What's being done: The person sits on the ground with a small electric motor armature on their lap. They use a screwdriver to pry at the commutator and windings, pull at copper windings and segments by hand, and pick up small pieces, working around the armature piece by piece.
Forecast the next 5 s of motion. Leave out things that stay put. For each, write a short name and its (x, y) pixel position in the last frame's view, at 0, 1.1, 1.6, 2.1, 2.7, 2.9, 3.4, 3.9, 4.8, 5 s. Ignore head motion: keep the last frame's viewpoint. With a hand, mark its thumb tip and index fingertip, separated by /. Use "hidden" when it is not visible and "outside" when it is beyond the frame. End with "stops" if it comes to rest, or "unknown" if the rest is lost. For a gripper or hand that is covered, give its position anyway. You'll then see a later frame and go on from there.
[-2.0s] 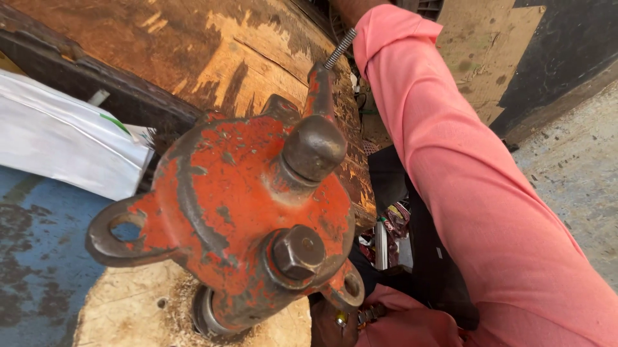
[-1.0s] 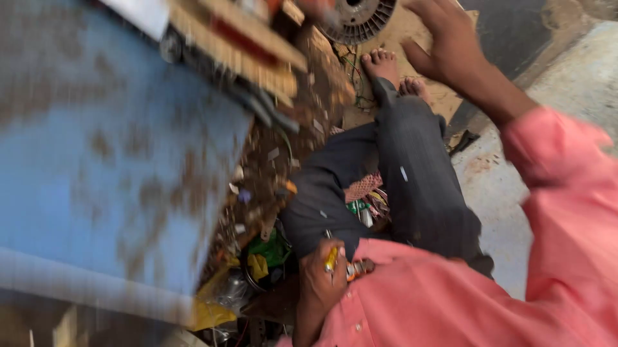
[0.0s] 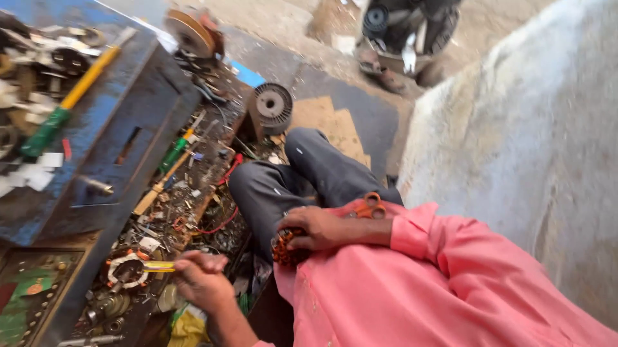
copper-wound motor armature: (287, 247) (296, 244) (294, 252) (311, 254) stops
yellow screwdriver: (158, 266) hidden hidden hidden hidden hidden hidden hidden outside outside
orange-handled scissors: (366, 207) (366, 207) (366, 207) (377, 216) (333, 227) (326, 228) (331, 227) (398, 235) hidden hidden
small white insulation paper piece: hidden hidden hidden (307, 205) (308, 209) (309, 209) (312, 210) (310, 214) (310, 218) (311, 224)
right hand: (292, 247)/(281, 231) (299, 241)/(288, 223) (300, 250)/(286, 231) (385, 216)/(376, 208) (348, 241)/(324, 215) (341, 245)/(317, 220) (348, 241)/(324, 219) (419, 239)/(417, 238) (319, 218)/(312, 213) (319, 221)/(313, 217)

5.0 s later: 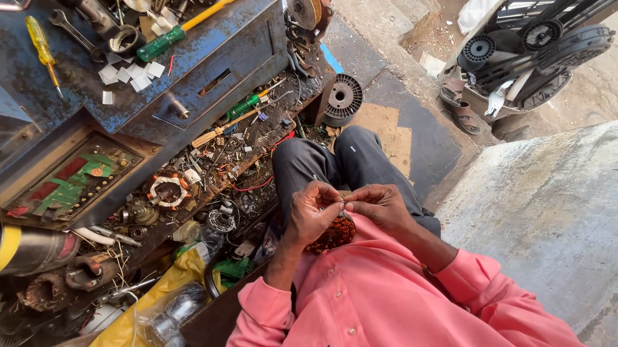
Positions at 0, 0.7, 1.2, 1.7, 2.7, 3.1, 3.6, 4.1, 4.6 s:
small white insulation paper piece: (343, 204) (330, 195) (306, 195) (317, 219) (316, 221) (315, 225) (318, 229) (321, 235) (326, 241)
left hand: (342, 203)/(336, 194) (328, 199)/(318, 189) (301, 194)/(302, 189) (316, 243)/(318, 231) (314, 236)/(314, 228) (321, 239)/(320, 232) (308, 242)/(309, 235) (319, 241)/(317, 233) (323, 249)/(322, 243)
right hand: (351, 205)/(346, 200) (341, 202)/(333, 194) (322, 214)/(315, 195) (322, 229)/(317, 211) (323, 231)/(319, 214) (324, 231)/(318, 215) (336, 235)/(327, 216) (338, 233)/(325, 221) (337, 243)/(330, 231)

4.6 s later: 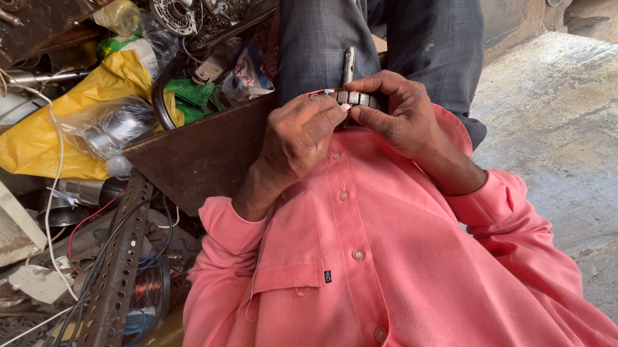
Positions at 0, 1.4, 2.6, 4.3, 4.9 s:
copper-wound motor armature: (351, 102) (343, 88) (346, 74) (325, 81) (336, 97)
left hand: (335, 115)/(340, 109) (338, 90)/(338, 80) (339, 91)/(349, 76) unknown
right hand: (354, 111)/(350, 90) (347, 91)/(344, 75) (339, 82)/(337, 55) (340, 87)/(337, 49) (353, 113)/(353, 84)

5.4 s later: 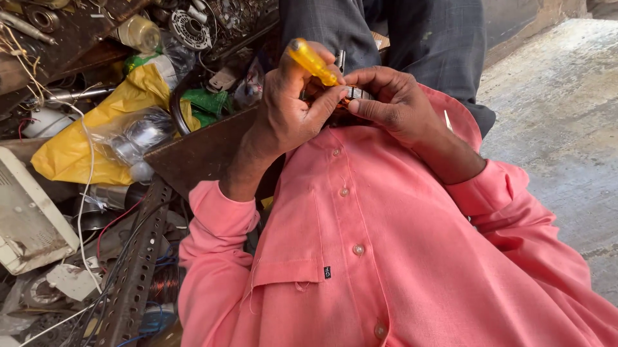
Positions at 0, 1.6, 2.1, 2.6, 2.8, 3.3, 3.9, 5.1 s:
copper-wound motor armature: (349, 99) (317, 102) (320, 96) (321, 97) (321, 95) (339, 106) stops
yellow screwdriver: (315, 65) outside hidden hidden hidden hidden hidden hidden
orange-handled scissors: (449, 122) (449, 122) (449, 122) (449, 122) (449, 122) (449, 122) (448, 144) (370, 78)
small white insulation paper piece: hidden hidden hidden hidden outside (386, 30) (360, 54) (366, 42)
left hand: (342, 86)/(328, 57) (218, 18)/(194, 7) unknown
right hand: (352, 105)/(343, 83) (341, 99)/(333, 79) (343, 81)/(333, 62) (343, 80)/(333, 61) (344, 79)/(335, 61) (420, 109)/(420, 89) (443, 155)/(438, 104) (374, 113)/(372, 65)

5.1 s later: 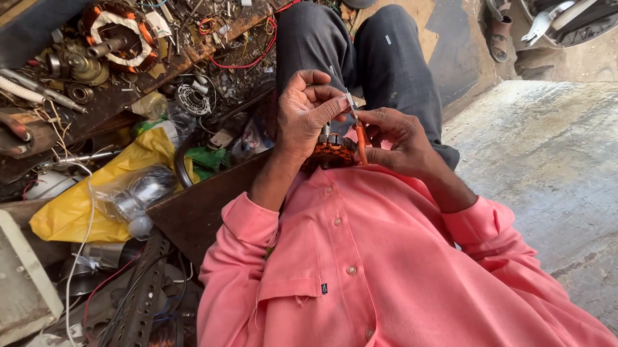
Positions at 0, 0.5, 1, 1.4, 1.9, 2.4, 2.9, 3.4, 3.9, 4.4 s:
copper-wound motor armature: (330, 152) (330, 152) (330, 152) (330, 152) (330, 152) (330, 152) (330, 152) (318, 141) (323, 141) (323, 142)
orange-handled scissors: (356, 123) (359, 124) (409, 171) hidden hidden hidden hidden (414, 162) stops
small white insulation paper piece: (349, 99) (348, 102) (351, 113) (349, 107) (348, 114) (347, 107) (338, 99) (301, 132) (320, 145) (323, 147)
left hand: (343, 99)/(327, 77) (342, 102)/(328, 80) (347, 110)/(347, 102) (345, 110)/(346, 94) (345, 115)/(339, 99) (344, 111)/(333, 92) (337, 101)/(333, 83) (294, 134)/(291, 128) (312, 154)/(316, 147) (316, 154)/(320, 147)
right hand: (362, 154)/(356, 116) (363, 153)/(358, 119) (415, 190)/(412, 183) (355, 111)/(355, 104) (355, 118)/(352, 112) (355, 112)/(351, 104) (349, 114)/(343, 99) (326, 155)/(322, 127) (333, 150)/(325, 134) (331, 153)/(328, 139)

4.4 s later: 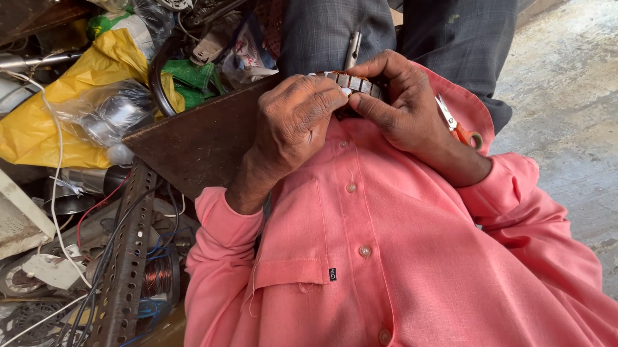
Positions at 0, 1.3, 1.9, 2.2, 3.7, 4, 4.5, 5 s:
copper-wound motor armature: (349, 89) (347, 60) (355, 63) (375, 62) (357, 144) (359, 143) (357, 91) (356, 78)
left hand: (334, 98)/(342, 93) (342, 53)/(340, 44) (341, 72)/(347, 58) (352, 82)/(369, 62) (344, 150)/(342, 141) (347, 149)/(340, 143) (333, 92)/(345, 80) (333, 89)/(349, 71)
right hand: (354, 98)/(353, 77) (350, 58)/(348, 46) (349, 75)/(346, 41) (354, 64)/(349, 33) (367, 169)/(368, 138) (366, 169)/(366, 139) (353, 90)/(351, 73) (350, 90)/(351, 57)

